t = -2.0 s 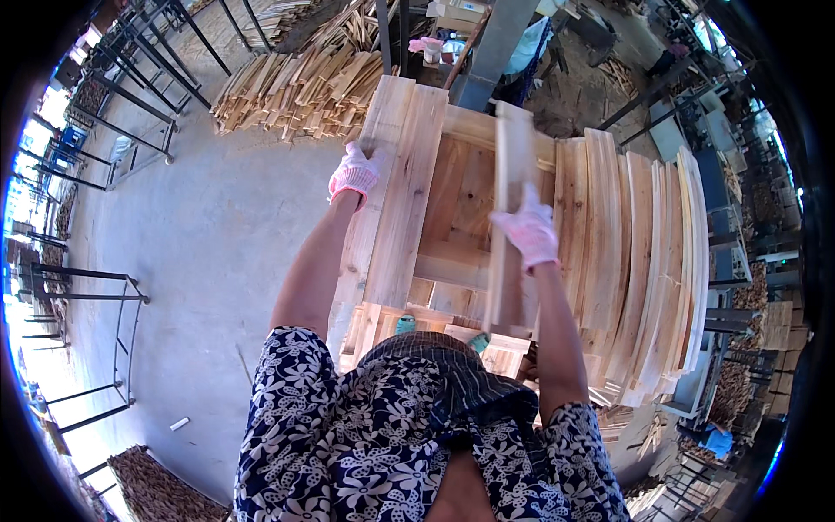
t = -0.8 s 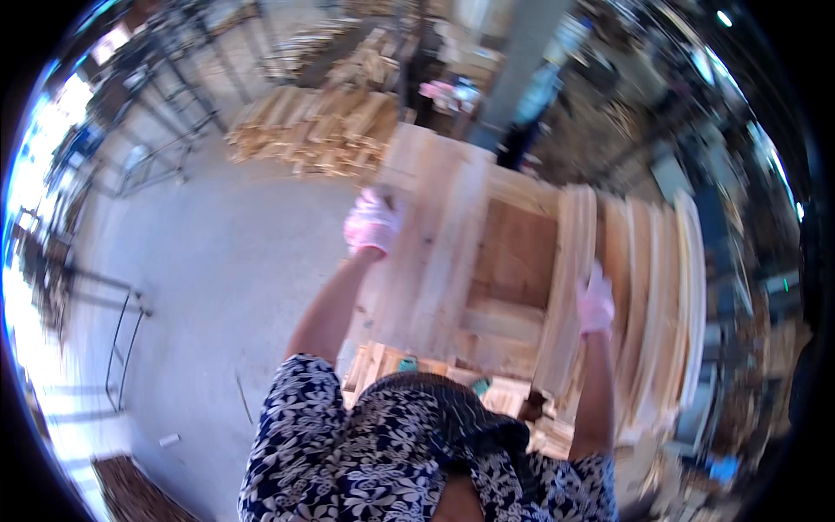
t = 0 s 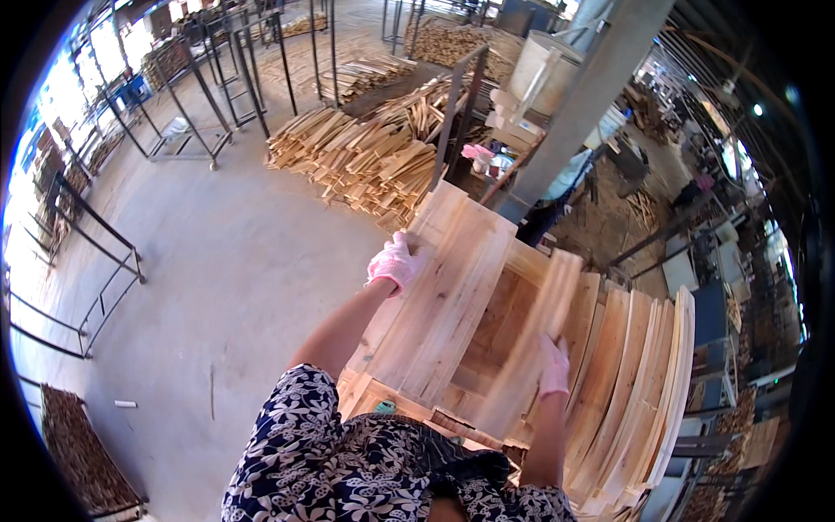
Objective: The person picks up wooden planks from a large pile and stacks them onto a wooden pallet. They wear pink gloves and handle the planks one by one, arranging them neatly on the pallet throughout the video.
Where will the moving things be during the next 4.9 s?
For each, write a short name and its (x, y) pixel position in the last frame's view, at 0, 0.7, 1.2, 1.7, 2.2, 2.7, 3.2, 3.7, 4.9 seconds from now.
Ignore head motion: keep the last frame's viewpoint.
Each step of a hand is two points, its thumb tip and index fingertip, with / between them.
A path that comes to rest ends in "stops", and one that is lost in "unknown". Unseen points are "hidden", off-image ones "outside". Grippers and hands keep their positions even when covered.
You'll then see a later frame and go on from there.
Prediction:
streaked wooden plank: (532, 342) (492, 323) stops
knotty light wooden plank: (568, 352) (565, 351) (622, 352) (671, 403) (575, 338) (524, 343) (530, 345) (519, 341) (519, 341)
left hand: (428, 253)/(405, 239) (417, 245)/(391, 234) (417, 247)/(395, 233) (421, 251)/(396, 240) (418, 247)/(396, 234) (408, 253)/(390, 248) (406, 253)/(387, 241) (399, 247)/(383, 237) (407, 248)/(391, 241)
right hand: (544, 337)/(555, 335) (538, 364)/(570, 349) (602, 358)/(634, 334) (664, 412)/(689, 395) (562, 357)/(591, 339) (515, 333)/(535, 324) (520, 339)/(540, 329) (527, 338)/(537, 328) (669, 397)/(686, 389)

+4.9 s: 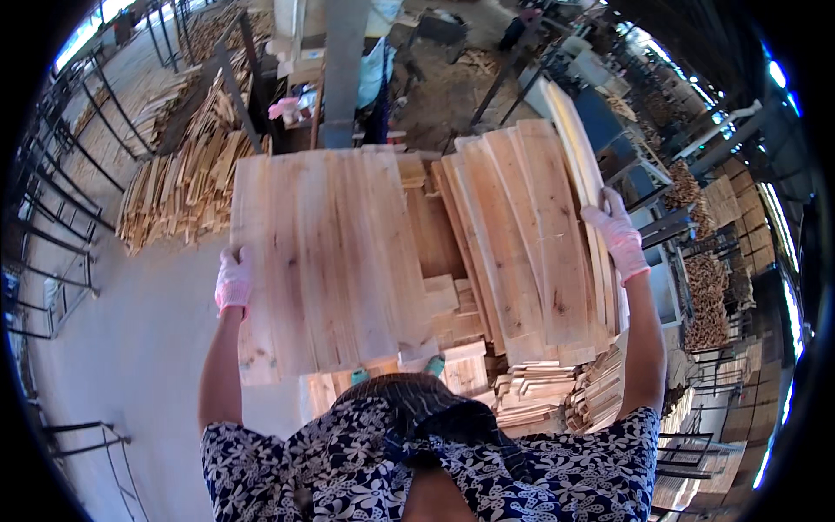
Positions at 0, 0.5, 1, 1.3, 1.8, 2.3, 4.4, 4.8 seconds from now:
yellow-edged wooden planks: (586, 202) (432, 248) (433, 243) (447, 233) (455, 234) (501, 218) (440, 242) (443, 246)
tan planks with dark knots: hidden hidden (476, 255) (476, 255) (476, 255) (453, 265) (313, 276) (317, 275)
left hand: (244, 248)/(230, 252) (244, 250)/(227, 255) (253, 252)/(225, 235) (439, 276)/(435, 258) (440, 250)/(437, 239) (484, 243)/(431, 228) (327, 261)/(286, 230) (331, 265)/(295, 236)
right hand: (585, 208)/(599, 190) (416, 254)/(444, 234) (427, 236)/(445, 221) (447, 214)/(447, 220) (443, 220)/(445, 209) (500, 221)/(503, 208) (425, 254)/(444, 221) (428, 248)/(451, 222)

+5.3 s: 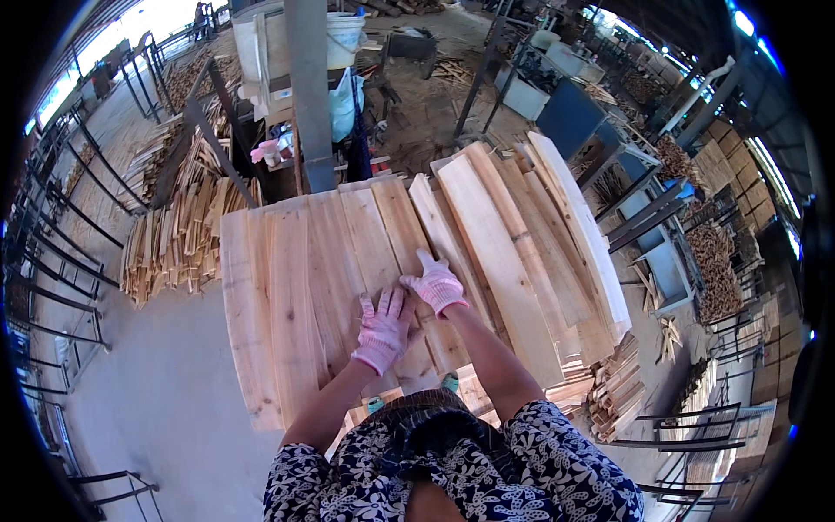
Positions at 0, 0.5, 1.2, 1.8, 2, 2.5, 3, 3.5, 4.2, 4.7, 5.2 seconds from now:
tan planks with dark knots: (294, 307) (294, 307) (294, 307) (294, 307) (294, 307) (294, 307) (294, 307) (291, 321) (206, 386) (250, 458) (326, 434)
whitish wooden planks: (498, 268) (498, 268) (498, 268) (499, 264) (492, 261) (474, 264) (391, 268) (382, 298) (260, 232) (264, 240) (256, 273)
left hand: (415, 331)/(404, 294) (416, 338)/(407, 297) (423, 334)/(408, 296) (432, 329)/(419, 290) (443, 316)/(437, 281) (434, 259)/(428, 246) (377, 241)/(359, 233) (318, 302)/(277, 275) (209, 380)/(210, 351) (258, 460)/(241, 450) (319, 427)/(318, 422)
right hand: (402, 281)/(425, 251) (403, 285)/(416, 262) (446, 278)/(444, 258) (491, 288)/(510, 250) (488, 291)/(505, 251) (459, 295)/(481, 249) (395, 283)/(407, 246) (375, 295)/(396, 255) (323, 233)/(291, 202) (337, 225)/(302, 207) (386, 241)/(379, 211)

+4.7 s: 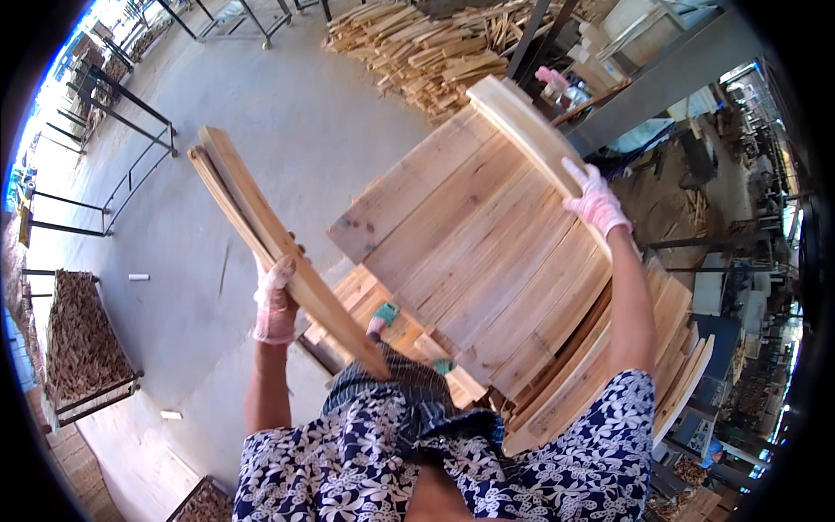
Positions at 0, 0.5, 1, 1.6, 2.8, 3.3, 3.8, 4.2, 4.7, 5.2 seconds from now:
tan planks with dark knots: (287, 258) (367, 317) (391, 323) (401, 313) (440, 274) (472, 289) stops
whitish wooden planks: (555, 154) (553, 178) (563, 205) (563, 205) (563, 205) (577, 176) (568, 174) stops
grained wooden plank: hidden hidden hidden hidden hidden (612, 363) (612, 363) (612, 363) (615, 361) (613, 346)
knotted wooden plank: hidden hidden hidden hidden hidden hidden (642, 429) (636, 428) (644, 425) (665, 422)
white wooden plank: hidden hidden hidden hidden hidden (674, 407) (652, 435) (646, 437) (650, 431) (672, 428)
left hand: (288, 265)/(283, 236) (364, 301)/(366, 293) (393, 302)/(401, 301) (395, 290)/(402, 291) (411, 275)/(451, 239) (533, 173)/(567, 147) (590, 290)/(617, 257) (634, 411)/(648, 356) (628, 396)/(655, 349) (618, 350)/(633, 291)
right hand: (567, 204)/(564, 159) (580, 264)/(603, 241) (570, 275)/(595, 274) (564, 272)/(586, 271) (488, 343)/(495, 292) (622, 407)/(661, 395) (624, 451)/(650, 447) (617, 449)/(641, 446) (635, 423)/(664, 412) (658, 427)/(684, 405)

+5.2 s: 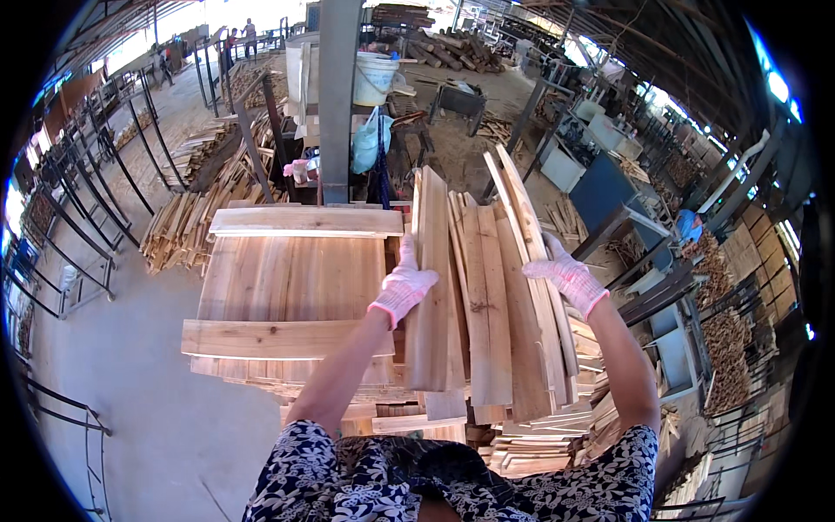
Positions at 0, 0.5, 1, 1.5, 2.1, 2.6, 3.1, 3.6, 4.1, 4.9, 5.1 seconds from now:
grained wooden plank: (428, 277) (253, 276) (234, 276) (234, 276) (234, 276) (230, 286) (220, 285) (221, 286) (208, 277) stops
knotted wooden plank: (530, 261) (329, 272) (315, 289) (320, 290) (281, 289) (282, 291) (259, 290) (252, 293) (237, 282) stops
white wooden plank: (541, 256) (334, 262) (372, 262) (543, 289) (409, 249) (327, 279) (278, 279) (278, 291) (268, 283) stops
reddish knotty wooden plank: (488, 303) (488, 303) (488, 303) (488, 303) (488, 303) (488, 303) (488, 303) (488, 303) (488, 303) (467, 296) (478, 301)
tan wooden plank: hidden hidden hidden hidden hidden hidden hidden hidden (529, 310) (535, 295) (546, 299)
left hand: (430, 275)/(399, 234) (250, 270)/(235, 246) (298, 286)/(282, 250) (333, 289)/(312, 253) (288, 285)/(278, 249) (228, 278)/(217, 268) (225, 266)/(219, 268) (220, 275)/(210, 276) (332, 300)/(326, 266) (488, 305)/(459, 273) (498, 313)/(469, 272)
right hand: (522, 270)/(540, 235) (310, 273)/(344, 244) (369, 285)/(402, 246) (531, 300)/(554, 275) (407, 260)/(430, 233) (348, 281)/(361, 263) (291, 264)/(309, 256) (288, 294)/(294, 280) (507, 285)/(535, 270) (525, 298)/(543, 285) (538, 296)/(549, 282)

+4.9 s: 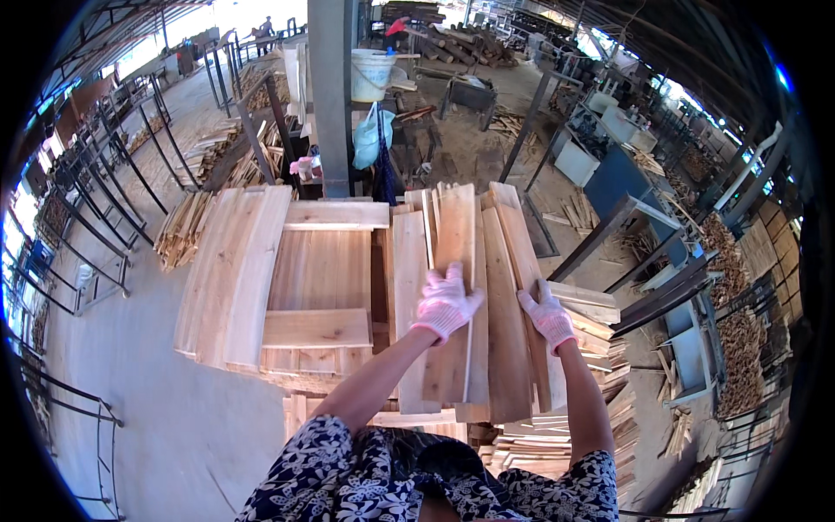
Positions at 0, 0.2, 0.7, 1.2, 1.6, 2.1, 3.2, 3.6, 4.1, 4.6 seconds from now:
reddish knotty wooden plank: (453, 290) (465, 294) (414, 291) (299, 280) (285, 274) stops
tan wooden plank: (530, 290) (540, 294) (524, 291) (509, 287) (515, 289) (353, 281) (321, 280) stops
left hand: (477, 300)/(448, 266) (488, 308)/(460, 265) (433, 288)/(413, 250) (329, 292)/(315, 257) (322, 289)/(305, 258) (225, 263)/(212, 255) (208, 274)/(194, 260) (404, 311)/(396, 280) (487, 305)/(480, 288) (479, 293)/(470, 273)
right hand: (520, 294)/(543, 280) (533, 292)/(548, 277) (488, 310)/(518, 282) (495, 314)/(519, 281) (509, 302)/(531, 293) (358, 266)/(379, 272) (355, 281)/(369, 271) (514, 296)/(539, 290) (497, 297)/(517, 288) (527, 277)/(526, 268)

